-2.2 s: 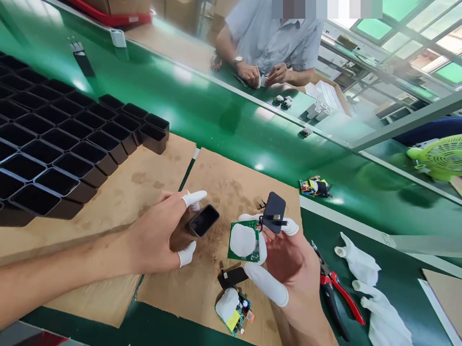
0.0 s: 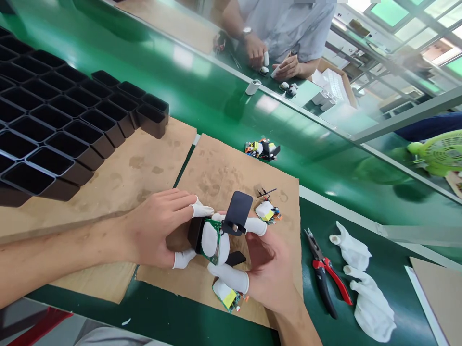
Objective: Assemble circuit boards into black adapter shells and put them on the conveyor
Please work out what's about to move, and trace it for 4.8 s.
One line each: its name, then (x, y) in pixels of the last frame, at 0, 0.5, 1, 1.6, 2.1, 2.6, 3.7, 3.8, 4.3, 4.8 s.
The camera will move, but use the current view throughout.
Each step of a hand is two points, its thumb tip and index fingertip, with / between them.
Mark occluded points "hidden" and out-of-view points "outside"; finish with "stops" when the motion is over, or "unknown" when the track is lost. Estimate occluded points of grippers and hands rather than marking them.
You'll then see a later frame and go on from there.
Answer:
black adapter shell: (198, 235) (197, 235) (197, 234) (200, 234) (202, 235) (201, 233) (217, 227) (223, 230) (256, 263) (254, 255)
green circuit board with black plug cap: (212, 239) (208, 237) (208, 236) (204, 237) (205, 236) (203, 235) hidden hidden hidden hidden
left hand: (191, 240)/(202, 224) (189, 241)/(207, 221) (190, 238)/(209, 218) (189, 243)/(198, 224) (194, 238)/(207, 221) (191, 240)/(210, 216) (207, 259)/(208, 205) (210, 267)/(211, 214) (275, 316)/(247, 244) (284, 318)/(247, 233)
right hand: (201, 272)/(216, 226) (200, 267)/(212, 223) (199, 264)/(211, 221) (192, 256)/(201, 220) (213, 224)/(212, 214) (209, 233)/(210, 216) (237, 226)/(228, 212) (249, 226)/(227, 213) (274, 264)/(226, 235) (264, 255)/(238, 233)

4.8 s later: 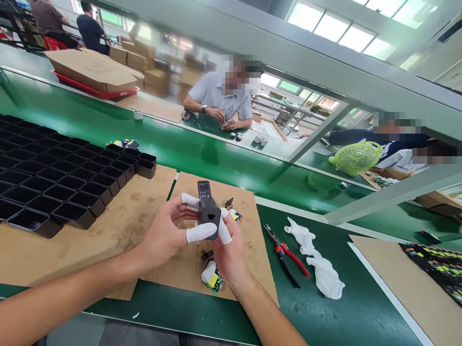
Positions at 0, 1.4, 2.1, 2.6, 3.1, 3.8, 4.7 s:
black adapter shell: (209, 217) (199, 237) (198, 251) (195, 236) (192, 219) (190, 219) (193, 216)
green circuit board with black plug cap: hidden (207, 239) (205, 246) (201, 230) hidden hidden hidden
left hand: (219, 231)/(206, 210) (205, 248)/(203, 235) (195, 260)/(204, 242) (195, 241)/(197, 226) (199, 229)/(194, 217) (196, 228)/(192, 217) (193, 226)/(193, 213)
right hand: (212, 213)/(204, 215) (206, 215)/(210, 205) (207, 241)/(198, 222) (206, 226)/(202, 217) (199, 222)/(194, 219) (196, 224)/(196, 234) (206, 226)/(195, 229)

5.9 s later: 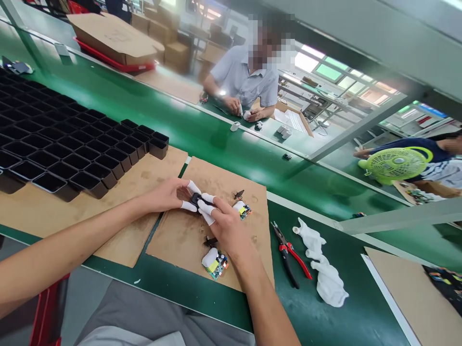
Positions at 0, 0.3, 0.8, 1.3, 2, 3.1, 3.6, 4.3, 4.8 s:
black adapter shell: (197, 201) (199, 202) (163, 233) (149, 240) (149, 242) (224, 162) (232, 147) (214, 128) (188, 132)
left hand: (199, 211)/(200, 200) (200, 211)/(202, 199) (192, 168)/(195, 178) (196, 176)/(192, 183) (197, 177)/(191, 185) (197, 184)/(193, 190) (200, 186)/(198, 192) (202, 186)/(199, 192) (178, 168)/(178, 167)
right hand: (208, 211)/(199, 217) (204, 212)/(199, 211) (181, 248)/(174, 231) (171, 253)/(165, 239) (167, 255)/(167, 244) (234, 167)/(241, 159) (234, 151)/(240, 145) (221, 143)/(227, 135) (168, 151)/(175, 147)

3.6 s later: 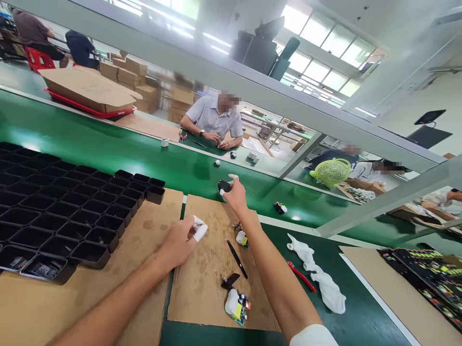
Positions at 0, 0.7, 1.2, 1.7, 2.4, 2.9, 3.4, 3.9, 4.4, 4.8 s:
black adapter shell: (225, 187) (214, 180) (201, 193) stops
black adapter shell: (154, 194) (154, 194) (154, 194) (180, 214) (214, 255) (219, 266) (203, 250) (222, 261) stops
green circuit board with black plug cap: (243, 239) (243, 239) (243, 239) (246, 242) (254, 247) (252, 268) (250, 262) (238, 267) (233, 267) (231, 265)
left hand: (203, 228)/(201, 233) (205, 227)/(203, 233) (179, 214)/(178, 213) (189, 219)/(179, 204) (226, 272)/(219, 242) (222, 274)/(225, 248) (218, 265)/(204, 239) (226, 275)/(226, 245) (227, 279)/(228, 249) (226, 276)/(227, 249)
right hand: (220, 184)/(224, 177) (211, 180)/(214, 173) (162, 195)/(168, 190) (200, 217)/(206, 218) (258, 255)/(244, 230) (257, 290)/(253, 249) (254, 284)/(254, 241) (237, 290)/(244, 250) (231, 287)/(239, 251) (228, 290)/(236, 252)

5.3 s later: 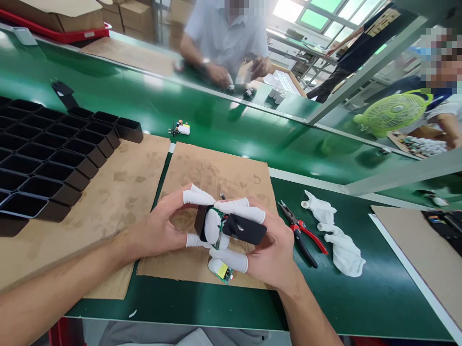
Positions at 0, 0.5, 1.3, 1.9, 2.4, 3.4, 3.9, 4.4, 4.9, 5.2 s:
green circuit board with black plug cap: (214, 226) (216, 225) (216, 227) (213, 225) (211, 228) (207, 219) stops
left hand: (208, 240)/(214, 206) (210, 241)/(213, 205) (211, 242)/(215, 208) (211, 240)/(215, 209) (210, 237)/(211, 209) (203, 227)/(208, 208) (208, 230)/(208, 208) (212, 236)/(207, 205) (205, 229)/(205, 205) (201, 227)/(205, 206)
right hand: (204, 255)/(216, 210) (210, 247)/(224, 207) (208, 257)/(223, 209) (205, 250)/(214, 210) (197, 248)/(202, 210) (204, 223)/(205, 201) (207, 218)/(207, 200) (209, 222)/(210, 199) (206, 238)/(203, 200) (206, 236)/(202, 200)

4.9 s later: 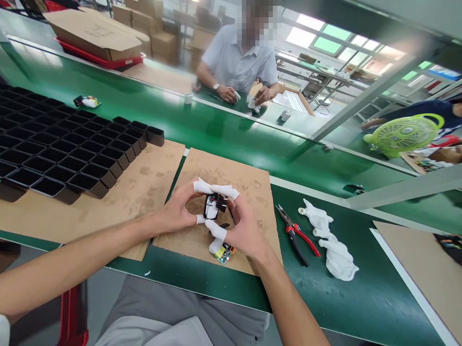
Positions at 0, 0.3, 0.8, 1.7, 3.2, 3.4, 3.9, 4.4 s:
black adapter shell: (211, 207) (210, 207) (211, 206) (204, 193) (179, 232) (181, 243) (184, 243) (184, 237)
green circuit board with black plug cap: (212, 209) (212, 209) (211, 207) (218, 188) hidden (182, 243) hidden hidden
left hand: (209, 215)/(211, 195) (206, 214)/(211, 196) (208, 215)/(212, 193) (211, 201)/(209, 173) (170, 242)/(188, 221) (181, 256)/(183, 223) (172, 255)/(184, 234) (168, 251)/(178, 232)
right hand: (210, 221)/(210, 189) (210, 220)/(209, 189) (209, 219)/(211, 189) (217, 202)/(221, 195) (193, 238)/(189, 217) (193, 242)/(192, 226) (190, 259)/(176, 244) (198, 259)/(170, 243)

